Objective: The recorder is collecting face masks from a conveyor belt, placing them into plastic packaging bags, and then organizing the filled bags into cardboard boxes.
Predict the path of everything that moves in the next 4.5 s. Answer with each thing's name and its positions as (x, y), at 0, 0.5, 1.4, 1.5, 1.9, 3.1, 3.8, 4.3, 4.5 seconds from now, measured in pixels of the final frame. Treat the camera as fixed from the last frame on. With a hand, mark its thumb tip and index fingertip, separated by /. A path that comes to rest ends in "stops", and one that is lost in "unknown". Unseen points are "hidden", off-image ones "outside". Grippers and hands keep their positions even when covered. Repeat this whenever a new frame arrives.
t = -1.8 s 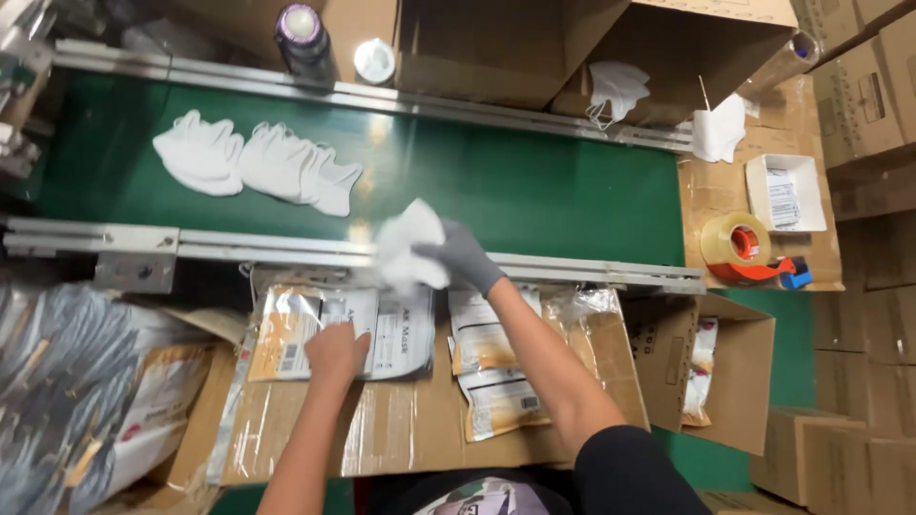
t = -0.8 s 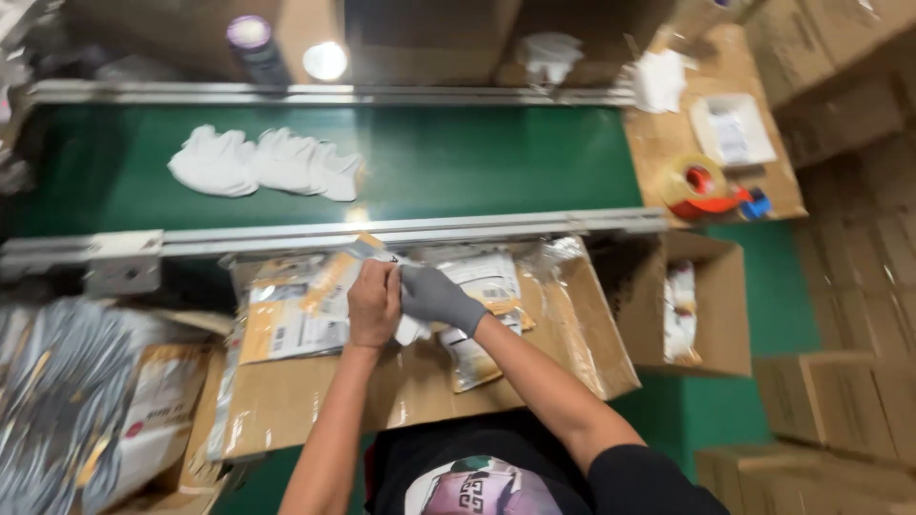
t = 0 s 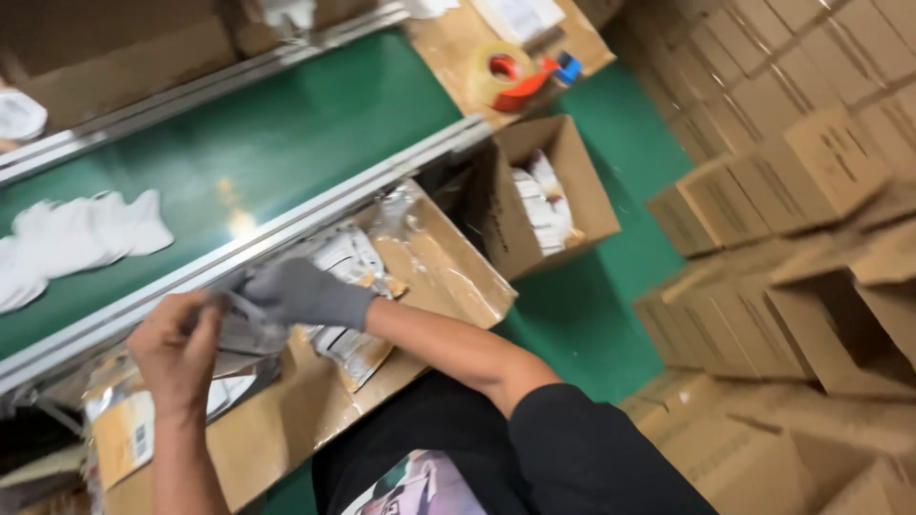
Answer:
stack of white face masks: (93, 232) (93, 232) (93, 232) (93, 232) (93, 232) (198, 186) (170, 237) (229, 204) (129, 234)
AK Mask plastic bag: (243, 329) (265, 332) (266, 327) (305, 314) (360, 308) (349, 308) stops
left hand: (211, 309)/(204, 305) (222, 300)/(218, 301) (194, 301)/(207, 311) (223, 300)/(234, 306) (320, 327)/(302, 310) (59, 229)/(14, 233) (107, 244)/(71, 252) outside (67, 273)/(52, 274)
right hand: (256, 308)/(264, 304) (246, 308)/(251, 301) (333, 307)/(328, 304) (337, 302)/(329, 291) (365, 272)/(373, 242) (176, 174)/(175, 160) (133, 221)/(131, 210) (189, 209)/(191, 196) (93, 237)/(97, 209)

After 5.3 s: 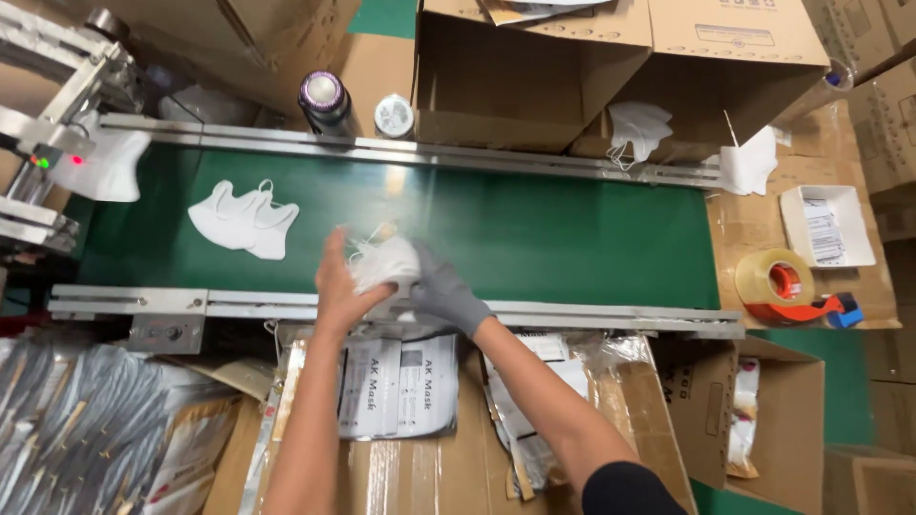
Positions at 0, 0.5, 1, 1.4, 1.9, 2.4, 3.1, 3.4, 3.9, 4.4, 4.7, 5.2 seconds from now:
stack of white face masks: (384, 269) (447, 253) (382, 396) (420, 457) outside hidden hidden hidden hidden hidden hidden hidden
AK Mask plastic bag: (358, 389) (337, 381) (324, 391) (350, 407) (453, 357) (443, 379) (468, 461) (520, 487) (530, 394) (515, 414) hidden hidden
bunch of filled mask bags: (532, 365) (532, 365) (532, 365) (532, 365) (532, 365) (532, 365) (532, 365) (532, 365) (532, 365) (517, 401) (535, 408) (806, 407)
left hand: (390, 276)/(345, 229) (377, 379)/(371, 382) (383, 384)/(374, 372) (391, 376)/(388, 380) (424, 374)/(410, 353) (446, 395)/(446, 355) (426, 372)/(427, 373) (495, 395)/(483, 394) (454, 324)/(456, 323) (508, 438)/(479, 371) (538, 465)/(521, 397) unknown
right hand: (405, 282)/(408, 240) (453, 250)/(447, 225) (421, 345)/(408, 338) (427, 365)/(436, 340) (491, 380)/(488, 355) (453, 372)/(449, 343) (497, 403)/(500, 382) (501, 406)/(506, 396) (563, 415)/(555, 385) (560, 355)/(555, 361) (531, 394)/(528, 382) (825, 439)/(824, 412)

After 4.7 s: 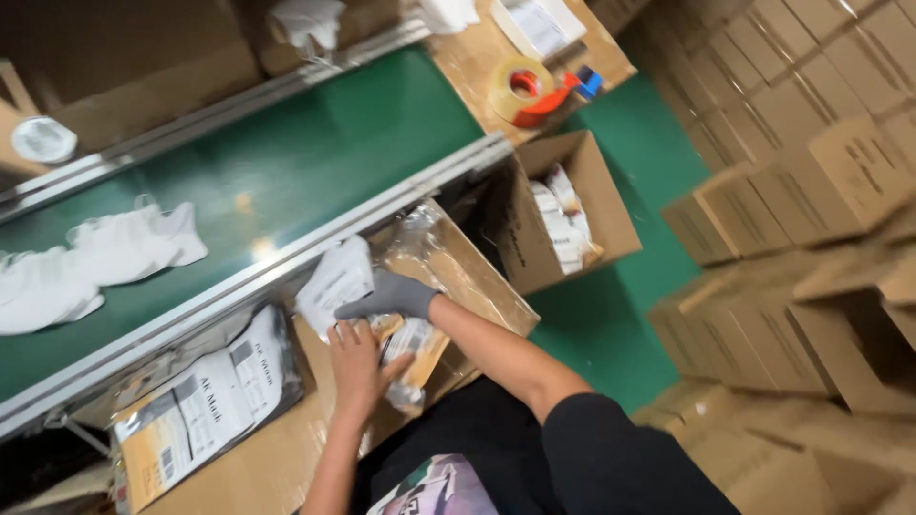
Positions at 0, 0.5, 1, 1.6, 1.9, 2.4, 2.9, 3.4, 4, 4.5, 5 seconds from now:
stack of white face masks: (137, 243) (137, 243) (137, 243) (137, 243) (137, 243) (137, 243) (137, 243) (137, 243) (137, 243) (137, 243) (293, 184)
bunch of filled mask bags: (369, 315) (565, 176) (553, 240) (569, 227) (549, 232) (547, 246) (545, 237) (603, 215) stops
open cardboard box: (561, 212) (561, 212) (561, 212) (561, 212) (561, 212) (567, 222) (555, 227) (611, 221) stops
right hand: (348, 307)/(356, 298) (592, 183)/(590, 164) (560, 223)/(556, 228) (593, 227)/(594, 202) (589, 247)/(580, 244) (548, 266)/(554, 271) (552, 212)/(544, 208) (605, 403)/(597, 406) (502, 422)/(504, 429) (590, 234)/(587, 229) (268, 166)/(309, 149)

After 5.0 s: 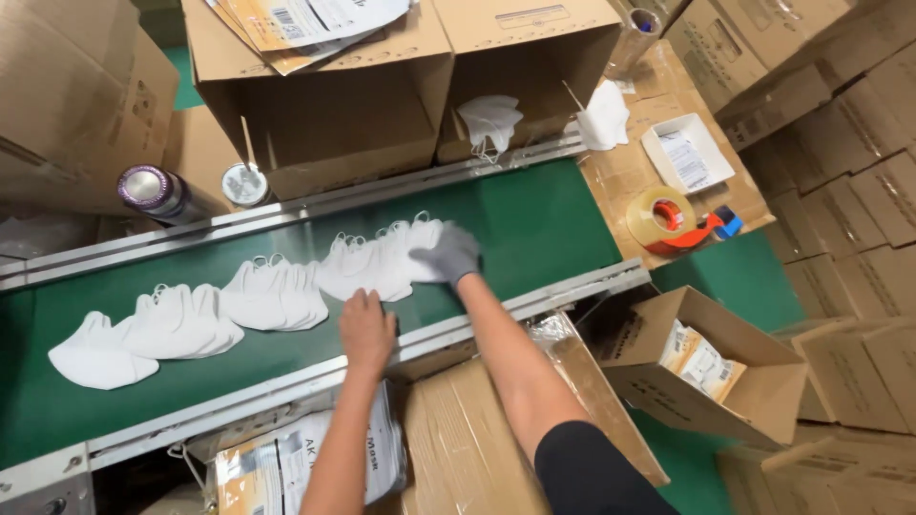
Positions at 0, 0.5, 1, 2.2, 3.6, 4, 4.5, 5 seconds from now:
stack of white face masks: (415, 250) (368, 262) (357, 264) (290, 338) (330, 464) (369, 482) outside hidden
AK Mask plastic bag: (279, 472) (279, 472) (279, 472) (279, 472) outside outside outside (338, 483)
left hand: (389, 314)/(372, 291) (389, 319)/(378, 302) (356, 284)/(348, 284) (302, 341)/(280, 327) (343, 470)/(334, 456) (342, 443)/(340, 444) (354, 469)/(352, 468) (342, 478)/(353, 438)
right hand: (421, 247)/(456, 237) (384, 265)/(394, 251) (379, 268)/(381, 244) (330, 347)/(333, 301) (359, 438)/(349, 429) (354, 457)/(361, 416) (370, 494)/(364, 443) (363, 451)/(350, 424)

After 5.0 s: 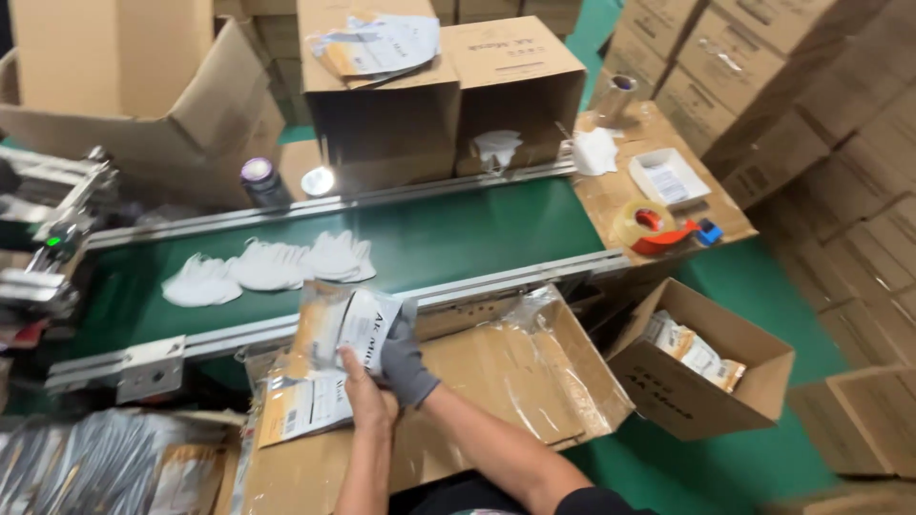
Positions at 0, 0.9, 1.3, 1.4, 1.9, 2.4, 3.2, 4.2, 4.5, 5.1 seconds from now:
stack of white face masks: (338, 257) (338, 257) (338, 257) (338, 257) (338, 257) (375, 220) (375, 201) (373, 215) (336, 199) (324, 234)
AK Mask plastic bag: (343, 332) (377, 358) (393, 371) (393, 367) (441, 342) (456, 361) stops
left hand: (347, 351)/(360, 338) (350, 328)/(350, 326) (376, 332)/(371, 336) (372, 328)/(368, 332) (381, 329)/(377, 329) (320, 286)/(317, 282) (347, 248)/(324, 236) (274, 264)/(253, 263) (327, 262)/(311, 257) (335, 269)/(320, 263)
right hand: (365, 343)/(359, 326) (399, 332)/(410, 322) (381, 342)/(390, 342) (384, 347)/(391, 349) (459, 332)/(455, 319) (388, 245)/(420, 242) (402, 234)/(403, 232) (413, 254)/(415, 249) (375, 228)/(375, 219) (353, 275)/(357, 249)

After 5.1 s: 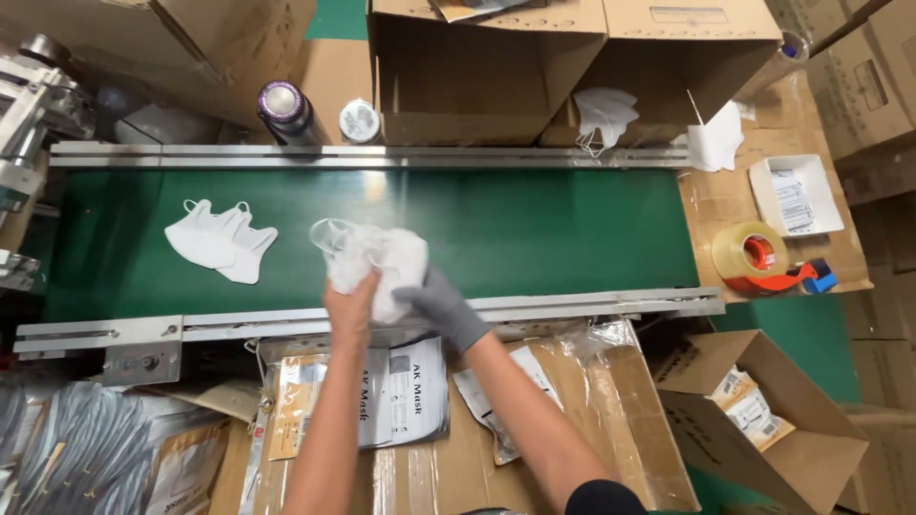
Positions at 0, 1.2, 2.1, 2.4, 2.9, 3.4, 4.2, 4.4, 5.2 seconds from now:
stack of white face masks: (379, 267) (414, 350) (404, 450) hidden hidden hidden hidden hidden hidden
stack of white face masks: (222, 240) (222, 240) (222, 240) (222, 240) (222, 240) (222, 240) (222, 240) (222, 240) (343, 228)
AK Mask plastic bag: (504, 403) (504, 403) (504, 403) (504, 403) (504, 403) (504, 403) (523, 338) (509, 336) hidden
AK Mask plastic bag: (322, 405) (326, 392) (358, 348) (392, 363) (405, 426) (414, 432) (527, 400) (518, 384) (525, 380)
left hand: (378, 271)/(358, 251) (372, 385)/(372, 380) (381, 378)/(371, 361) (413, 396)/(436, 397) (378, 376)/(376, 369) (382, 369)/(378, 368) (512, 391)/(487, 356) (511, 395)/(490, 358) (321, 236)/(301, 229)
right hand: (402, 288)/(407, 242) (426, 362)/(422, 332) (413, 380)/(405, 363) (432, 377)/(424, 350) (437, 405)/(452, 383) (436, 425)/(437, 414) (545, 398)/(545, 378) (532, 376)/(536, 366) (380, 210)/(403, 217)

